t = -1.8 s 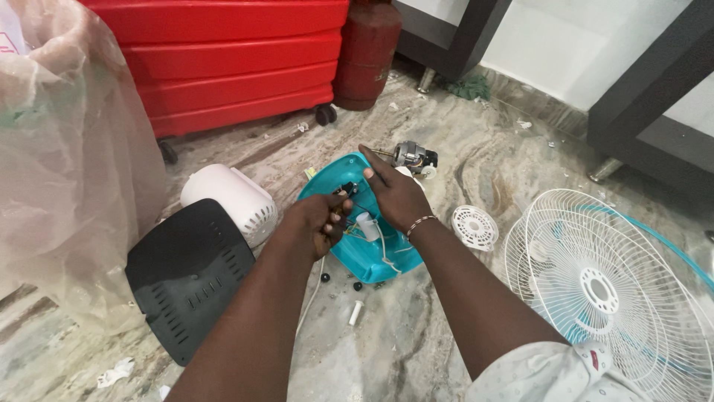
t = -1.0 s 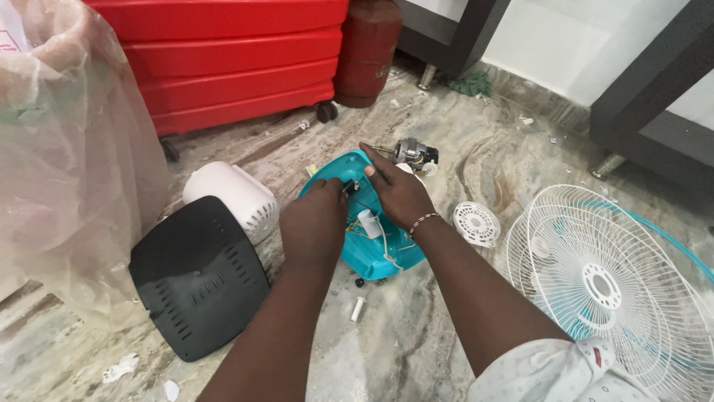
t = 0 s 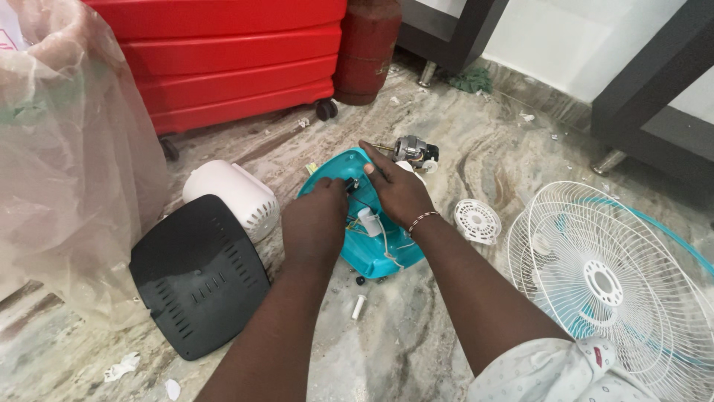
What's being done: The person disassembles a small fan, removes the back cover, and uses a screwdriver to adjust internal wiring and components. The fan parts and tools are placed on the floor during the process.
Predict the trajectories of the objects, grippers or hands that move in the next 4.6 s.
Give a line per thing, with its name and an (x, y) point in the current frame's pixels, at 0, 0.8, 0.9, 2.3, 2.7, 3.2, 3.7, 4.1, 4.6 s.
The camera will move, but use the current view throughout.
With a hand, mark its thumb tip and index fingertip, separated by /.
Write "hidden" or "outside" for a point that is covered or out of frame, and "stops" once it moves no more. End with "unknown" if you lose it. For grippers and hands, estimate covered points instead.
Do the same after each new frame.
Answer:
left hand: (337, 198)/(338, 193) (341, 191)/(342, 203) (341, 197)/(339, 209) (334, 196)/(333, 197) (340, 195)/(340, 209) (337, 190)/(333, 191) (328, 203)/(338, 193) (334, 189)/(334, 198) (333, 186)/(323, 199)

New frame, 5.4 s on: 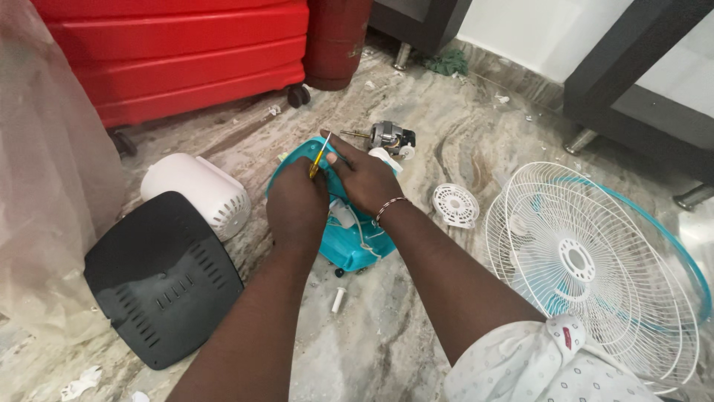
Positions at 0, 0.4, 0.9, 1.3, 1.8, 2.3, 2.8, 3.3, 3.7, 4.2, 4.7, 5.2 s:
yellow-handled screwdriver: (317, 163) (318, 161) (316, 163) (320, 163) (319, 160) (313, 166) (303, 190) (307, 218) (301, 248) (301, 250) (296, 235) (308, 222)
push-button switch assembly: hidden hidden hidden hidden hidden hidden (314, 193) (293, 193) stops
black plastic base cover: (163, 278) (163, 278) (163, 278) (163, 278) (163, 278) (163, 278) (163, 278) (163, 278) (163, 278) (159, 284) (166, 292) (164, 293)
left hand: (319, 174)/(313, 175) (324, 169)/(313, 182) (322, 174)/(311, 171) (322, 168)/(307, 170) (324, 167)/(318, 179) (323, 180)/(310, 192) (313, 206)/(307, 222) (318, 235)/(307, 246) (307, 277)/(294, 273) (303, 274)/(293, 264) (290, 256)/(277, 252) (306, 240)/(301, 237)
right hand: (328, 157)/(325, 132) (328, 159)/(324, 132) (326, 158)/(323, 132) (328, 159)/(324, 132) (328, 157)/(325, 131) (330, 160)/(326, 133) (334, 159)/(332, 132) (334, 158)/(331, 131) (333, 159)/(330, 133) (335, 159)/(332, 132) (343, 161)/(340, 131) (374, 206)/(389, 170)

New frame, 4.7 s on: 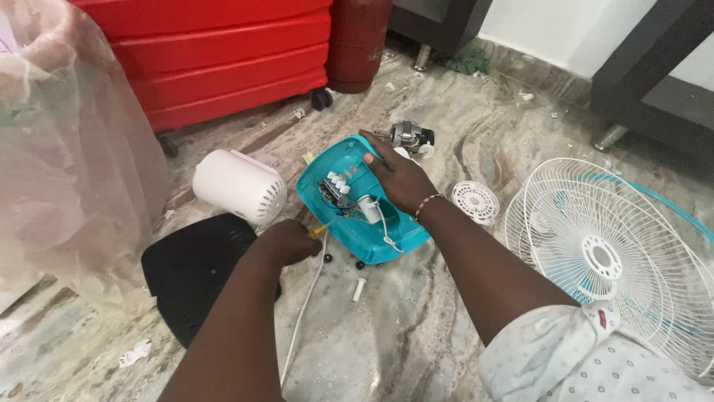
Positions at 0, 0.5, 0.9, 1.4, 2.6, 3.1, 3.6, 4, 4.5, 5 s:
teal plastic fan base: (361, 200) (350, 204) (343, 198) (332, 198) stops
yellow-handled screwdriver: (320, 230) (332, 217) (353, 215) (336, 211) hidden hidden hidden hidden hidden hidden
left hand: (315, 249)/(303, 246) (330, 234)/(325, 231) (332, 247)/(336, 239) (324, 221)/(325, 221) (325, 214)/(329, 216) stops
right hand: (364, 158)/(361, 130) (394, 201)/(408, 167) (393, 224)/(403, 190) (364, 186)/(355, 155) (358, 168)/(362, 167) stops

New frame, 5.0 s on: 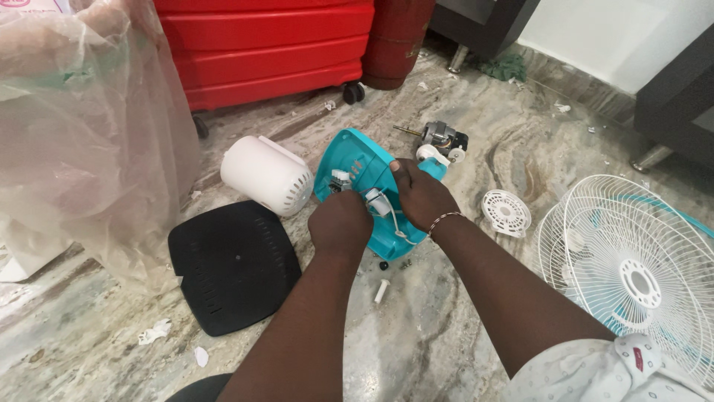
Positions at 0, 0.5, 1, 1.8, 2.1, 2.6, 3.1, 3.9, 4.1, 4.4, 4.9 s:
left hand: (358, 212)/(357, 214) (362, 207)/(359, 212) (357, 211)/(355, 214) (361, 209)/(356, 205) (369, 207)/(366, 219) (361, 206)/(356, 204) (365, 204)/(356, 210) (368, 202)/(375, 206) (375, 206)/(369, 218) (373, 206)/(360, 208) (369, 203)/(375, 211)

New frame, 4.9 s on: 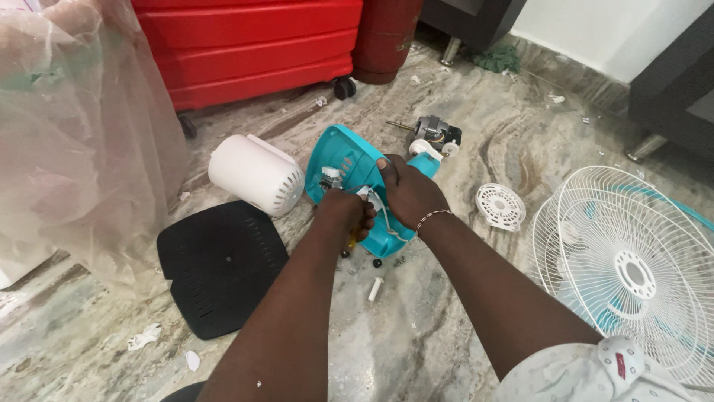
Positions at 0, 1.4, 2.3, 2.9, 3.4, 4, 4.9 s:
left hand: (362, 201)/(368, 208) (364, 196)/(357, 200) (360, 195)/(364, 203) (359, 206)/(356, 204) (363, 198)/(362, 199) (372, 203)/(366, 206) (357, 201)/(350, 203)

